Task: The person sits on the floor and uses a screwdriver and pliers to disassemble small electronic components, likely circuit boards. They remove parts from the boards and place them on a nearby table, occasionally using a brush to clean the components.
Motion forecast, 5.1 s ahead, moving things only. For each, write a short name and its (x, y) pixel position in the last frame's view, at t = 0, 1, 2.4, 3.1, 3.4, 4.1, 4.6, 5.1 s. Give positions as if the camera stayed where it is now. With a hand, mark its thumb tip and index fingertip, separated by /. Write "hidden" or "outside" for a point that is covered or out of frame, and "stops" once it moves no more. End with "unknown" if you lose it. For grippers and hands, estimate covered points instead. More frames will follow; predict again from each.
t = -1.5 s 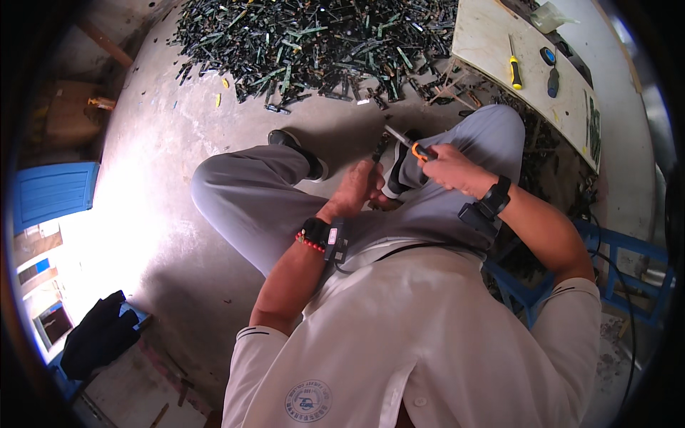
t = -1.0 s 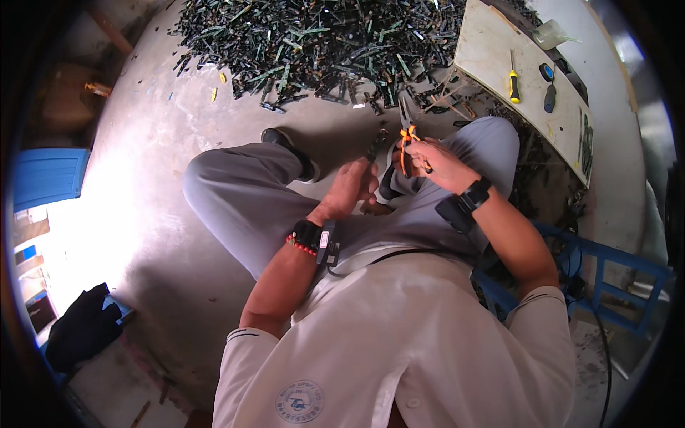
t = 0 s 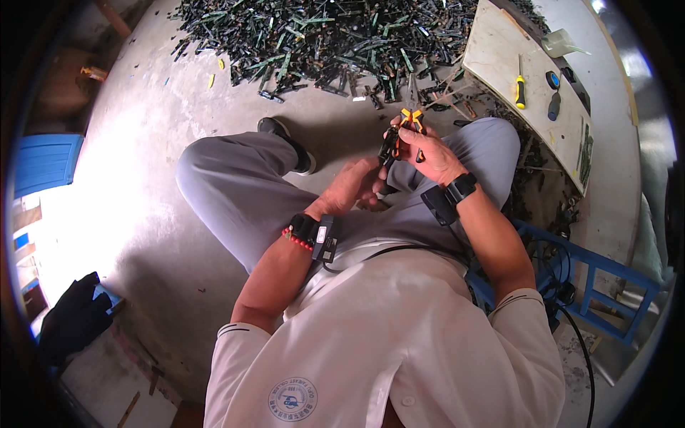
orange-handled needle-nose pliers: (412, 116) (408, 119) (424, 157) (416, 154) (412, 157) (412, 166) (400, 173) (381, 167)
narrow dark circuit board piece: (389, 147) (385, 149) (377, 152) (376, 151) (378, 152) (378, 153) (362, 146) (356, 127)
left hand: (374, 157)/(381, 178) (370, 148)/(380, 177) (365, 144)/(370, 171) (365, 145)/(365, 172) (367, 148)/(365, 173) (368, 149)/(368, 175) (334, 123)/(353, 149) (348, 130)/(364, 165)
right hand: (402, 129)/(396, 123) (398, 135)/(390, 129) (442, 169)/(439, 158) (444, 152)/(440, 145) (439, 153)/(436, 146) (428, 175)/(433, 167) (406, 184)/(403, 196) (380, 177)/(380, 189)

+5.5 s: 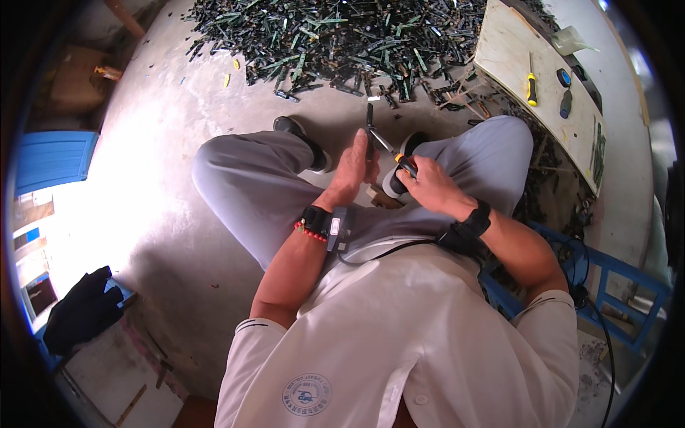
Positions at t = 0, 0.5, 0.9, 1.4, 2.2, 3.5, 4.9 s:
orange-handled needle-nose pliers: (399, 158) (407, 161) (393, 176) (385, 183) (390, 189) (399, 174) (412, 166)
narrow dark circuit board piece: (370, 128) (375, 132) (367, 145) (360, 150) (364, 158) (386, 130) (380, 133)
left hand: (360, 130)/(375, 162) (352, 128)/(368, 155) (340, 122)/(358, 142) (342, 122)/(359, 145) (346, 124)/(368, 160) (370, 133)/(370, 151) (334, 122)/(357, 149)
right hand: (400, 173)/(410, 171) (404, 178)/(412, 181) (394, 185)/(395, 199) (384, 190)/(389, 206) (386, 205)/(395, 211) (398, 184)/(398, 200) (413, 176)/(418, 194)

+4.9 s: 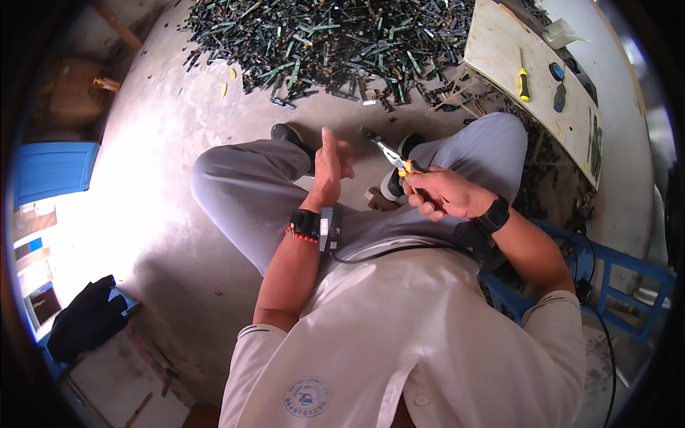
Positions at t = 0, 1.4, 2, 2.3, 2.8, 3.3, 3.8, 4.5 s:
orange-handled needle-nose pliers: (405, 168) (395, 167) (407, 174) (405, 171) (400, 168) (385, 196) (383, 188) (383, 179)
narrow dark circuit board piece: (371, 136) (360, 146) (371, 150) (370, 149) (368, 138) (357, 158) (357, 149) (353, 146)
left hand: (326, 128)/(351, 153) (350, 139)/(361, 169) (363, 140)/(370, 172) (352, 133)/(371, 166) (340, 130)/(363, 159) (342, 128)/(359, 148) (350, 136)/(363, 161) (344, 136)/(350, 154)
right hand: (406, 178)/(412, 195) (410, 175)/(415, 167) (415, 181)/(419, 195) (411, 174)/(414, 193) (412, 164)/(401, 193) (400, 184)/(389, 217) (392, 185)/(387, 212) (380, 193)/(392, 196)

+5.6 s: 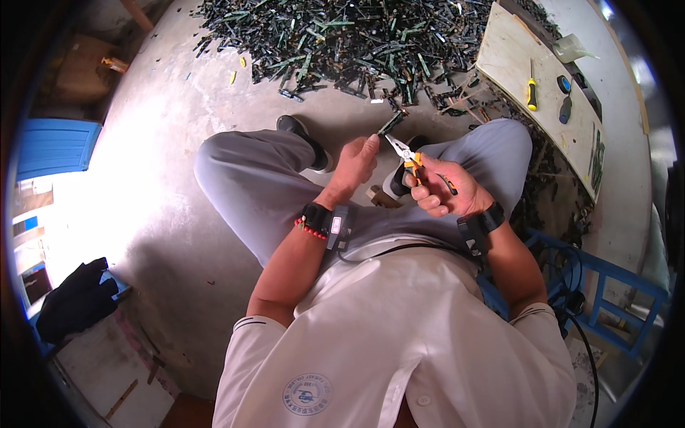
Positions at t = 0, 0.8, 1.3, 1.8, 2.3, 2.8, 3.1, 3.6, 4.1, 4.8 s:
orange-handled needle-nose pliers: (413, 162) (404, 168) (393, 158) (435, 131) (422, 108) (441, 140) (432, 179) (427, 179) (432, 180) (435, 180)
narrow dark circuit board piece: (391, 124) (391, 126) (378, 117) (378, 122) (389, 128) (391, 123) (397, 126) (402, 135) (403, 137) (409, 145)
left hand: (374, 132)/(374, 157) (376, 132)/(375, 155) (361, 122)/(367, 150) (368, 136)/(372, 160) (378, 144)/(381, 169) (378, 140)/(380, 166) (382, 141)/(381, 166) (386, 146)/(380, 170) (386, 150)/(381, 171) (390, 157)/(381, 174)
right hand: (425, 153)/(416, 184) (400, 174)/(402, 191) (389, 170)/(406, 168) (431, 142)/(422, 143) (418, 122)/(407, 115) (444, 163)/(425, 152) (440, 198)/(423, 194) (434, 198)/(424, 200) (440, 198)/(432, 201) (446, 196)/(436, 201)

